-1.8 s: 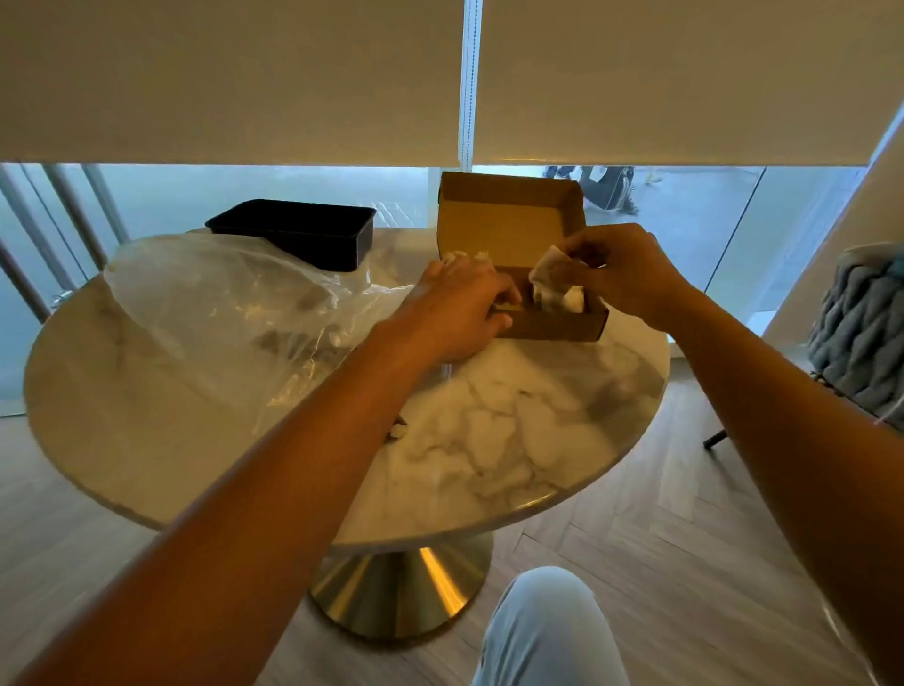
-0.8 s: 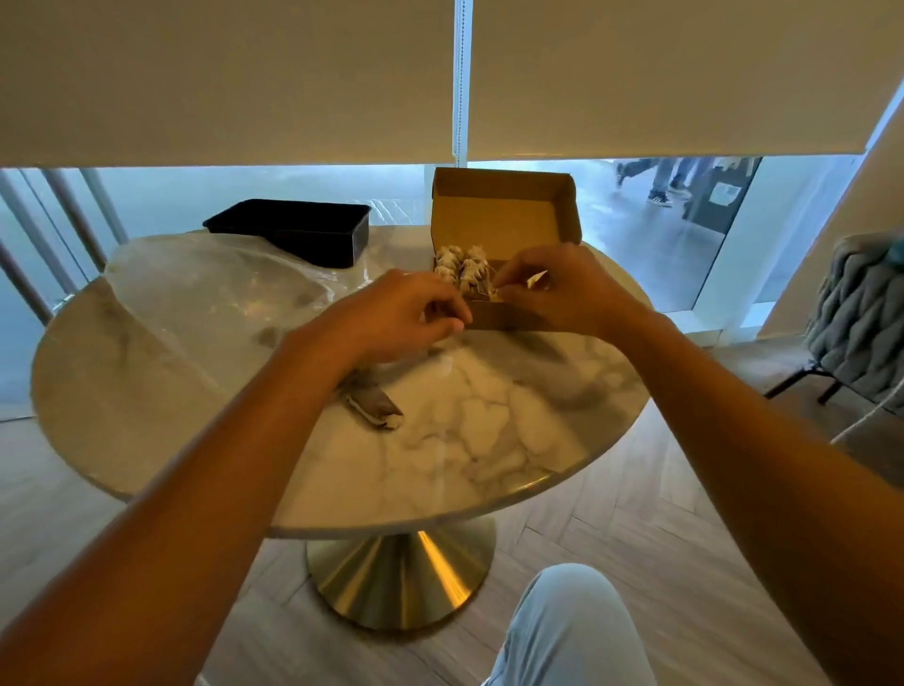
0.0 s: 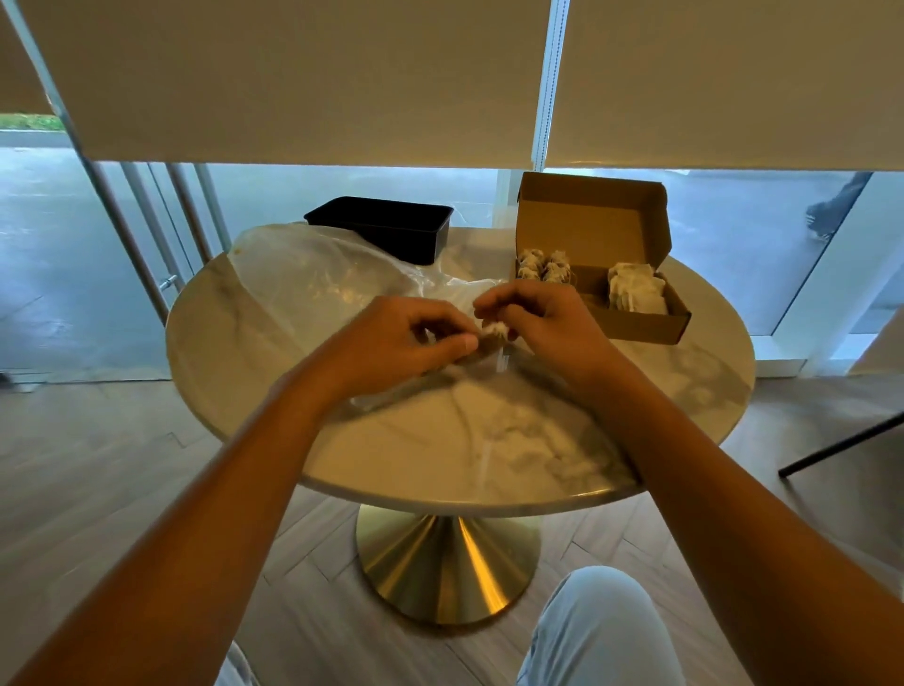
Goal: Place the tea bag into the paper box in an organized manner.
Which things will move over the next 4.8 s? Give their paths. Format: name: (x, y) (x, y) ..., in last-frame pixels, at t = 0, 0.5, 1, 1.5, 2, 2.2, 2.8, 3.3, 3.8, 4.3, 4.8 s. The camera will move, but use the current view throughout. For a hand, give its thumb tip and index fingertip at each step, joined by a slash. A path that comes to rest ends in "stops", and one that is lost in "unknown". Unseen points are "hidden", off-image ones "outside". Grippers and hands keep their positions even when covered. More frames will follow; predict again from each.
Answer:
brown tea bag: (487, 339) (465, 290) (478, 279) (491, 280) (468, 290) (468, 284) (527, 270) (595, 277) (582, 277) stops
left hand: (472, 344)/(482, 329) (452, 295)/(452, 282) (474, 338)/(482, 318) (461, 314)/(462, 287) (455, 296)/(453, 276) (458, 293)/(448, 269) (507, 300)/(509, 283) (537, 312)/(540, 296) (534, 307)/(538, 295) (531, 306)/(535, 295) (507, 300)/(509, 291)
right hand: (504, 310)/(479, 304) (479, 300)/(473, 287) (491, 283)/(488, 274) (498, 288)/(509, 279) (482, 315)/(490, 292) (481, 309)/(488, 291) (526, 286)/(530, 257) (589, 283)/(598, 266) (584, 279)/(582, 266) (584, 277)/(581, 276) (560, 255)/(556, 245)

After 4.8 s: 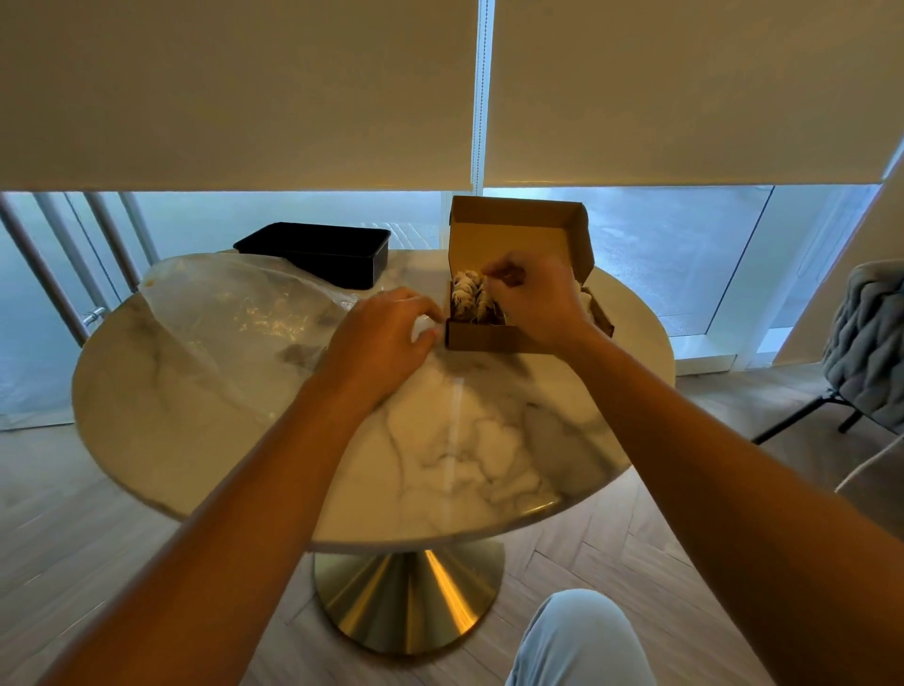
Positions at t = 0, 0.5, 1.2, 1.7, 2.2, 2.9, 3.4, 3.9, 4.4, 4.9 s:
brown tea bag: hidden hidden (366, 362) (371, 356) (379, 332) (375, 314) (397, 319) (406, 315) (379, 323) (375, 320)
clear plastic bag: (254, 322) (255, 318) (232, 320) (230, 317) (240, 315) (230, 318) (247, 322) stops
left hand: (438, 324)/(441, 315) (366, 389)/(360, 347) (322, 347)/(339, 334) (366, 350)/(363, 336) (383, 360)/(369, 336) (370, 337)/(360, 334) (380, 354)/(374, 327) (375, 348)/(380, 348) (359, 333)/(364, 319) (363, 335)/(347, 324)
right hand: (488, 278)/(484, 268) (382, 361)/(370, 353) (368, 373)/(364, 350) (381, 338)/(393, 319) (384, 322)/(404, 297) (387, 318)/(390, 325) (404, 317)/(386, 302) (414, 317)/(410, 298) (391, 346)/(394, 320) (383, 343)/(386, 326)

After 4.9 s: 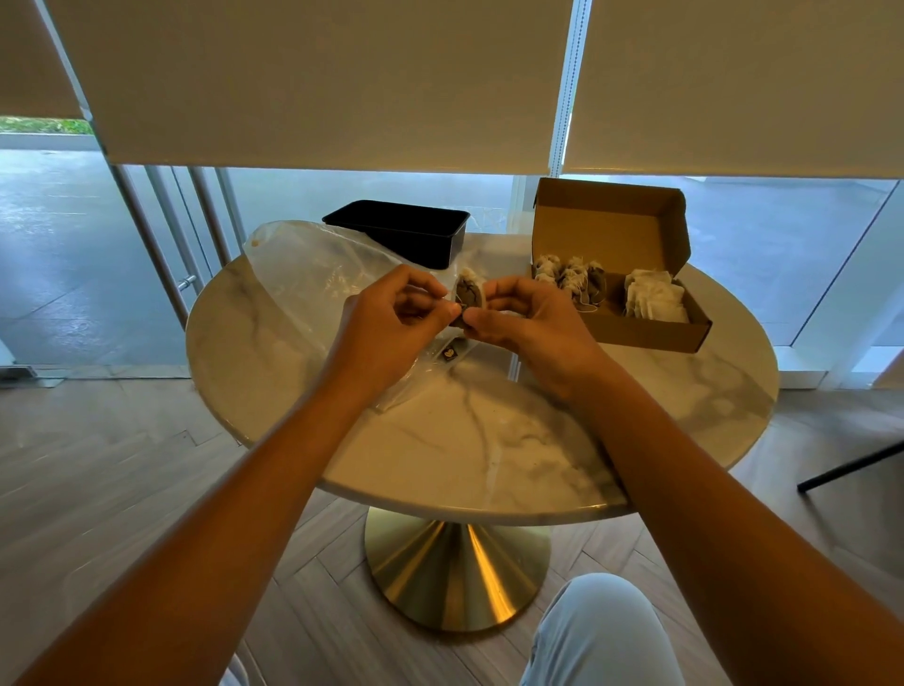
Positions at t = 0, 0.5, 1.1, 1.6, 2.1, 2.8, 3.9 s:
brown tea bag: (469, 294) (533, 274) (603, 286) stops
clear plastic bag: (325, 286) (325, 286) (325, 286) (325, 286) (325, 286) (336, 283) (343, 275)
left hand: (452, 309)/(438, 297) (486, 267)/(495, 259) (584, 311)/(586, 299) (580, 312)/(587, 302) (510, 327)/(506, 278) (414, 335)/(408, 307) (395, 296)/(403, 289)
right hand: (471, 319)/(474, 302) (534, 287)/(535, 266) (607, 290)/(613, 280) (609, 293)/(605, 294) (571, 268)/(566, 256) (458, 343)/(448, 337) (412, 330)/(402, 319)

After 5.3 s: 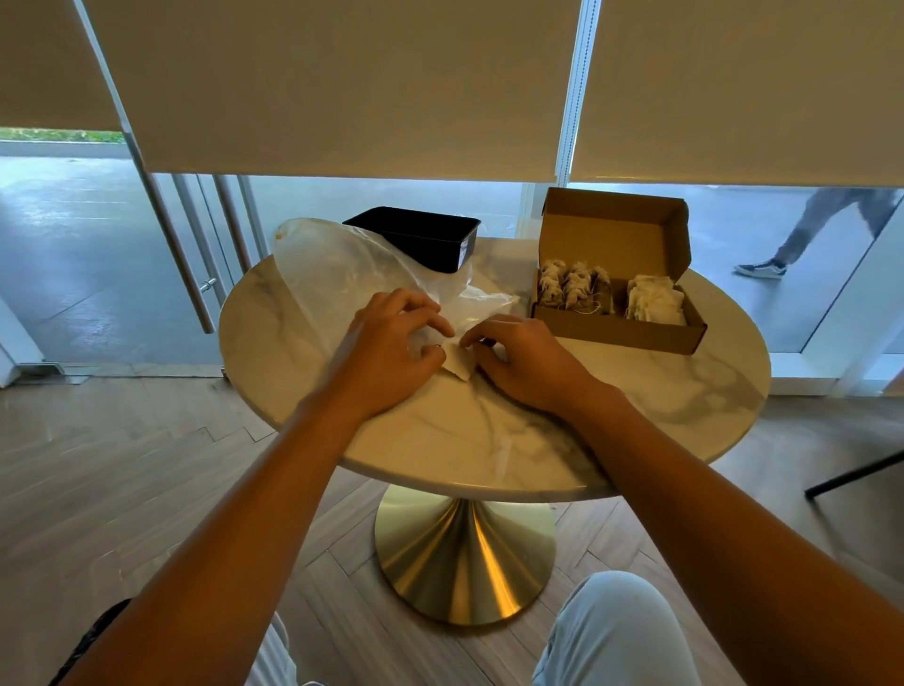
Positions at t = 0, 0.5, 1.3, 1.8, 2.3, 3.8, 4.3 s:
white tea bag: (458, 359) (477, 338) (644, 279) (667, 305) (656, 307) (663, 316) (663, 316)
clear plastic bag: (360, 280) (367, 297) (367, 297) (367, 297) (367, 297) (356, 278) (354, 280)
left hand: (438, 346)/(449, 330) (457, 337)/(455, 322) (611, 280)/(605, 271) (617, 315)/(627, 306) (611, 316)/(628, 308) (399, 303)/(400, 296) (391, 297)/(393, 297)
right hand: (478, 348)/(465, 345) (479, 346)/(490, 325) (651, 277)/(651, 267) (673, 317)/(673, 290) (672, 318)/(668, 301) (413, 343)/(412, 334) (395, 338)/(387, 335)

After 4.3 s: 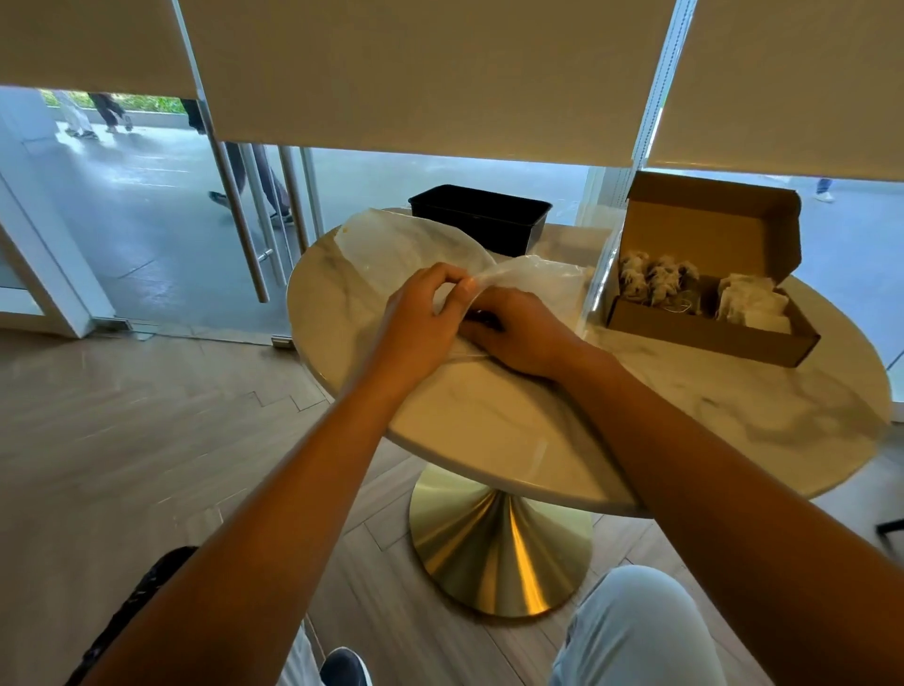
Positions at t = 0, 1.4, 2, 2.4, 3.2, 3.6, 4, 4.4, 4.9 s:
brown tea bag: hidden (590, 353) (591, 357) (591, 361) (598, 339) (597, 322) (614, 302) (595, 326) (596, 321)
brown tea bag: hidden hidden (558, 379) (558, 379) (558, 379) (558, 379) (558, 379) (563, 372) (593, 341)
clear plastic bag: (431, 259) (449, 268) stops
left hand: (469, 280)/(469, 279) (589, 331)/(589, 332) (574, 337)/(576, 333) (559, 341)/(568, 334) (570, 344)/(577, 336) (572, 325)/(579, 317) (579, 338)/(581, 324) (560, 361)/(563, 360) (562, 331)/(574, 313)
right hand: (464, 323)/(455, 319) (606, 350)/(603, 332) (628, 314)/(639, 297) (600, 351)/(600, 327) (604, 349)/(609, 311) (599, 341)/(598, 316) (619, 320)/(617, 298) (604, 340)/(603, 323) (600, 343)/(595, 329)

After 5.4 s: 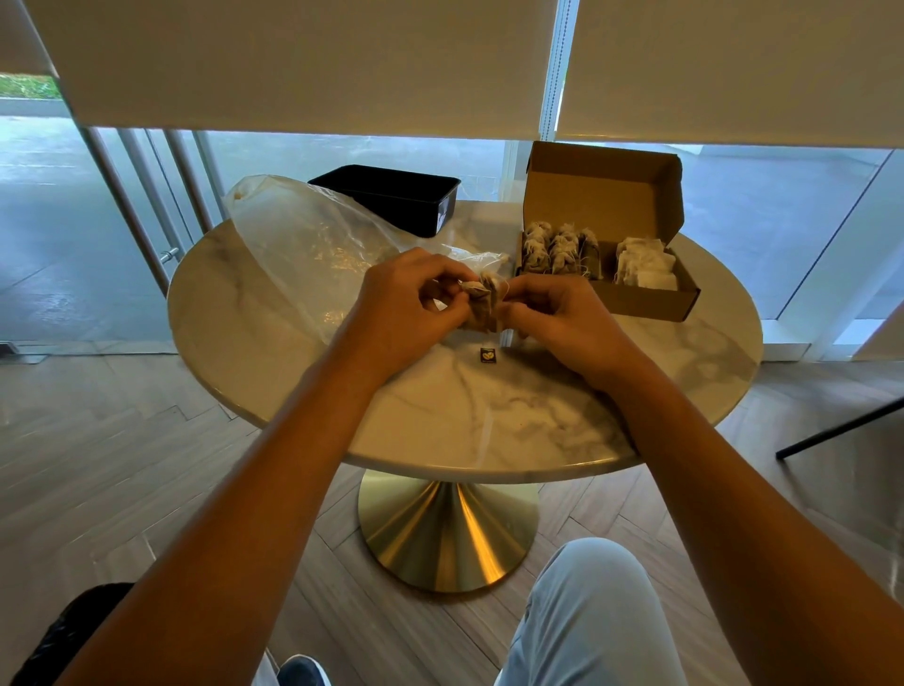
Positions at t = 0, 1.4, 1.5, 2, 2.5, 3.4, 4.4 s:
brown tea bag: (492, 297) (507, 279) (503, 282) (501, 281) (571, 240) (592, 253) hidden
brown tea bag: (479, 307) (502, 286) (499, 287) (496, 285) (569, 239) (593, 250) hidden
left hand: (464, 297)/(470, 273) (482, 309)/(481, 298) (478, 305)/(478, 296) (479, 302)/(472, 292) (522, 271)/(520, 262) (556, 278)/(563, 268) (491, 289)/(481, 255)
right hand: (500, 308)/(487, 301) (509, 294)/(509, 277) (506, 300)/(504, 282) (498, 312)/(493, 284) (563, 255)/(566, 238) (597, 263)/(601, 259) (533, 244)/(531, 234)

